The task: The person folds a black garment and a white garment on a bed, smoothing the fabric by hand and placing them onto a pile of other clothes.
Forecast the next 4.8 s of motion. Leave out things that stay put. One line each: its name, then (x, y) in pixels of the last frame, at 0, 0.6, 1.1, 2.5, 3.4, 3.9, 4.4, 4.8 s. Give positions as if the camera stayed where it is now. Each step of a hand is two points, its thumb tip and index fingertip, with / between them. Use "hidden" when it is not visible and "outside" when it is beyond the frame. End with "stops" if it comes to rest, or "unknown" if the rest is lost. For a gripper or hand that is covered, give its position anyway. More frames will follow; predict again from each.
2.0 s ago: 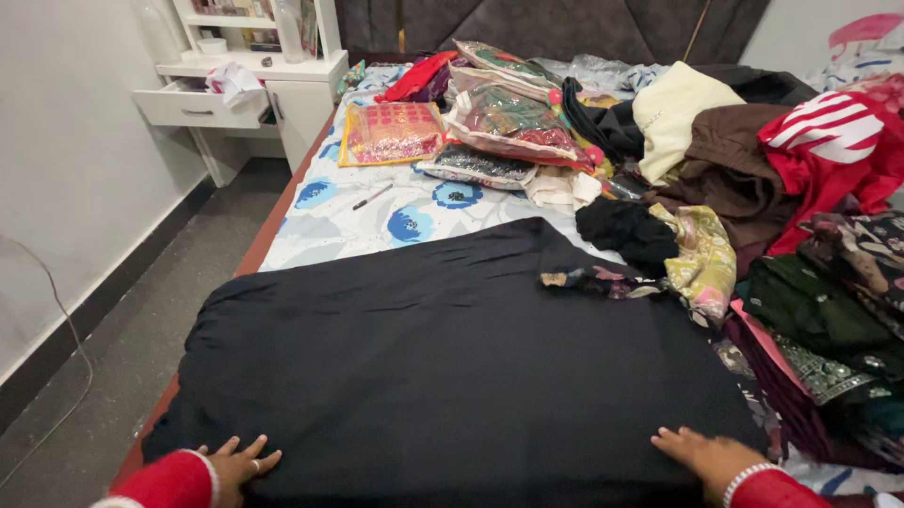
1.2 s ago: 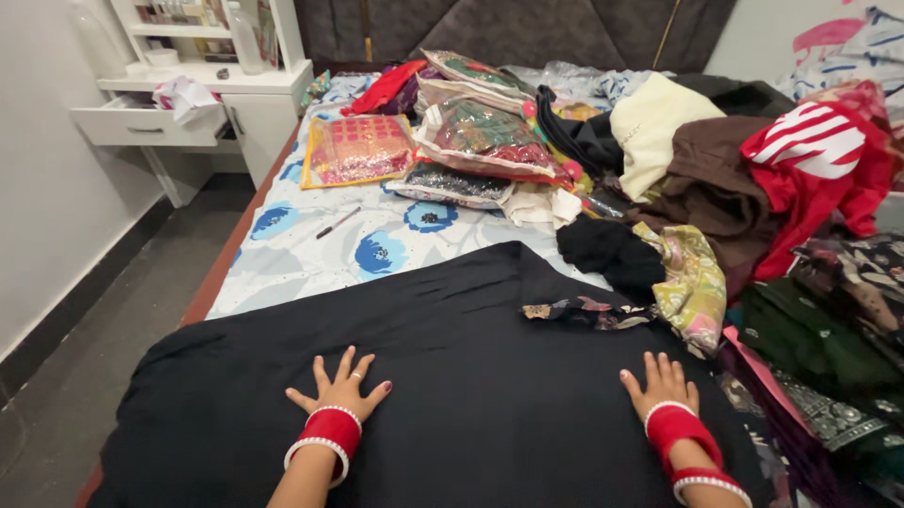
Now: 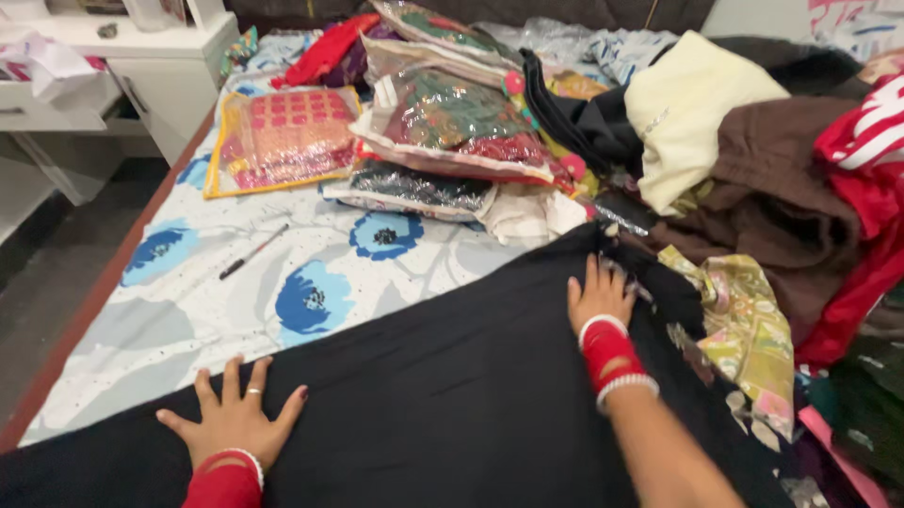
left hand: (301, 393)/(259, 361) (301, 392)/(261, 357) (303, 386)/(263, 352) outside/(279, 477) outside outside outside outside
right hand: (569, 279)/(594, 252) (563, 279)/(564, 246) (489, 286)/(500, 247) outside/(346, 488) outside outside/(755, 479) outside outside/(751, 486)

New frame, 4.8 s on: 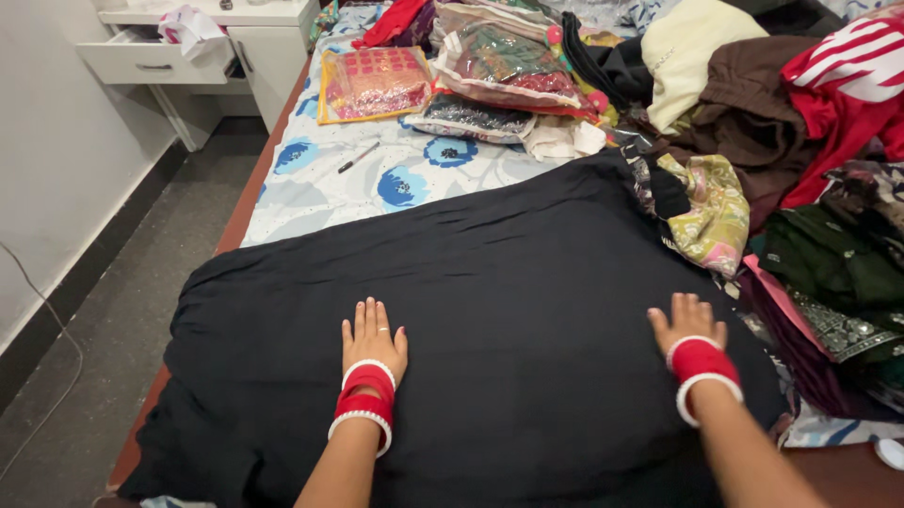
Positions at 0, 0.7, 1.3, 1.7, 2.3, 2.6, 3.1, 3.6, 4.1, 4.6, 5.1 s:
black garment with floral trim: (466, 339) (466, 339) (495, 333) (497, 338) (492, 332) (509, 324) (494, 326) (496, 318) (513, 337) (499, 358) (526, 352)
left hand: (401, 329)/(377, 302) (368, 377)/(373, 360) (297, 385)/(299, 366) (321, 409)/(308, 342) (215, 382)/(218, 366) (246, 316)/(248, 318) (356, 435)/(353, 374) (259, 333)/(280, 314) (213, 304)/(232, 288) (100, 280)/(125, 266) (115, 296)/(114, 277)
right hand: (670, 321)/(690, 299) (425, 360)/(418, 333) (309, 436)/(321, 425) (357, 421)/(356, 398) (356, 352)/(357, 326) (341, 493)/(325, 431) (377, 370)/(370, 357) (599, 367)/(588, 352) (746, 295)/(715, 273) (784, 251)/(778, 219) (863, 99)/(860, 74)

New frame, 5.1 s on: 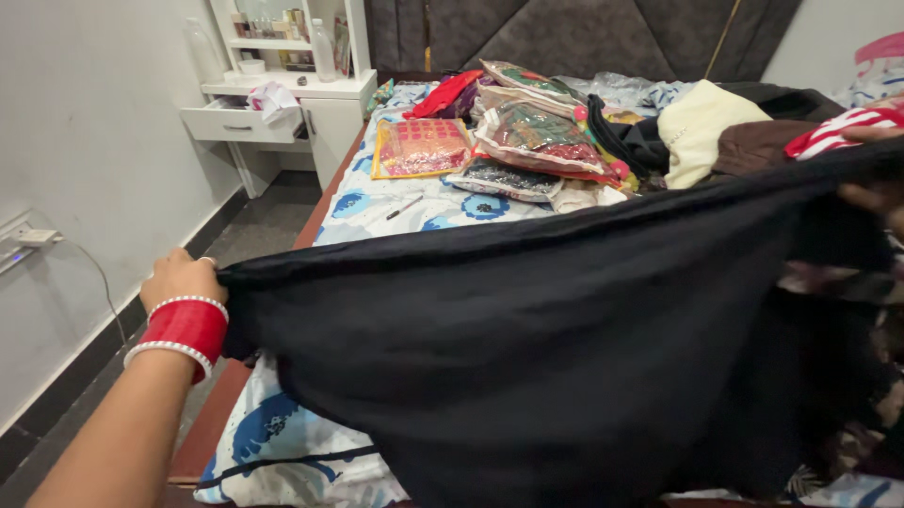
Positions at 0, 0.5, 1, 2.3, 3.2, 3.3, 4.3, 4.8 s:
black garment with floral trim: (551, 353) (498, 306) (464, 293) (497, 332) (512, 333) (519, 326) (503, 327) (514, 367)
left hand: (214, 290)/(213, 275) (262, 282)/(238, 284) (259, 271)/(242, 283) (447, 313)/(425, 289) (520, 374)/(519, 359) (511, 342)/(510, 332) (409, 419)/(400, 395) (384, 498)/(376, 479)
right hand: (838, 161)/(835, 141) (685, 202)/(684, 196) (619, 201)/(629, 190) (558, 306)/(574, 284) (567, 384)/(564, 361) (560, 416)/(564, 378) (621, 383)/(614, 369) outside/(816, 502)

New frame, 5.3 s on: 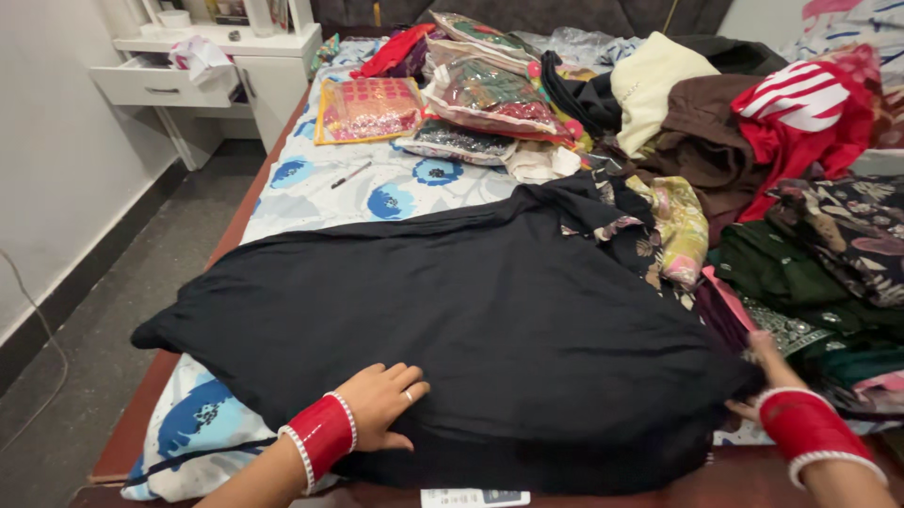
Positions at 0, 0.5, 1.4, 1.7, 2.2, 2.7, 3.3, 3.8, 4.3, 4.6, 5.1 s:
black garment with floral trim: (459, 332) (460, 349) (450, 329) (450, 329) (450, 329) (450, 329) (451, 313) (457, 308) (455, 307) (439, 320) (450, 325)
left hand: (407, 445)/(423, 388) (361, 452)/(368, 440) (341, 345)/(306, 321) (333, 344)/(294, 324) (327, 336)/(294, 312) (318, 329)/(286, 308) (209, 327)/(200, 363) (165, 291)/(173, 322) (120, 301)/(100, 276) (76, 378)/(66, 360) (384, 326)/(375, 304)
right hand: (739, 336)/(723, 349) (795, 402)/(806, 402) (540, 342)/(559, 316) (610, 321)/(649, 320) (411, 313)/(417, 285) (549, 311)/(579, 292) (338, 442)/(306, 415) (319, 421)/(311, 410) (310, 401)/(309, 397) (321, 405)/(321, 393) (377, 394)/(365, 361)

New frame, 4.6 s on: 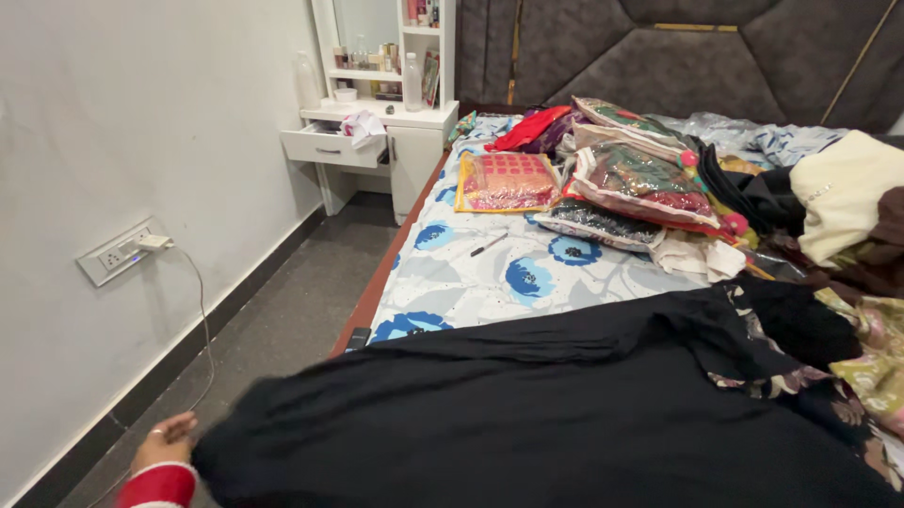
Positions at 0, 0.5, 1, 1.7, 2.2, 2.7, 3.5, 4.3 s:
left hand: (208, 424)/(203, 402) (511, 428)/(501, 397) (497, 367)/(467, 348) (481, 337)/(456, 314) (472, 333)/(453, 308) (479, 334)/(457, 310) (478, 336)/(456, 313) (504, 414)/(481, 377)
right hand: outside/(431, 491) outside/(486, 466) (659, 409)/(671, 377) (692, 309)/(713, 288) (483, 371)/(479, 326) (658, 300)/(679, 284) (751, 382)/(784, 368) (512, 422)/(524, 385)

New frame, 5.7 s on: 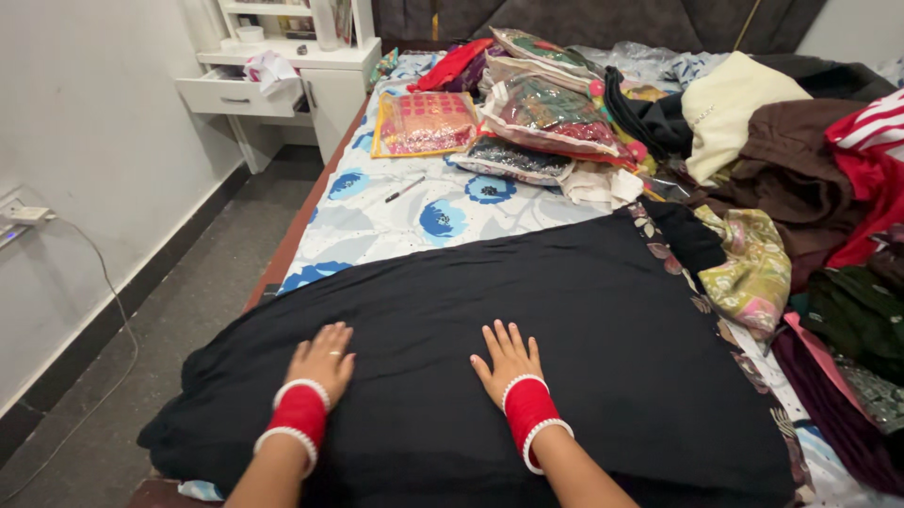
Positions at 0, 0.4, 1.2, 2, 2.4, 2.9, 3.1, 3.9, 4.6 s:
black garment with floral trim: (487, 367) (487, 367) (517, 372) (533, 364) (518, 343) (503, 352) (502, 353) (482, 340) (468, 332)
left hand: (350, 357)/(346, 328) (348, 462)/(356, 402) outside/(316, 500) (300, 397)/(309, 394) (281, 314)/(303, 301) (267, 284)/(271, 281) (274, 322)/(280, 320) (624, 357)/(594, 335) (686, 319)/(699, 300)
right hand: (473, 358)/(488, 326) (485, 352)/(494, 324) (491, 353)/(497, 327) (448, 457)/(427, 421) (543, 439)/(534, 423) (722, 376)/(723, 367) (685, 403)/(685, 394) (690, 412)/(689, 398) (746, 350)/(748, 336)

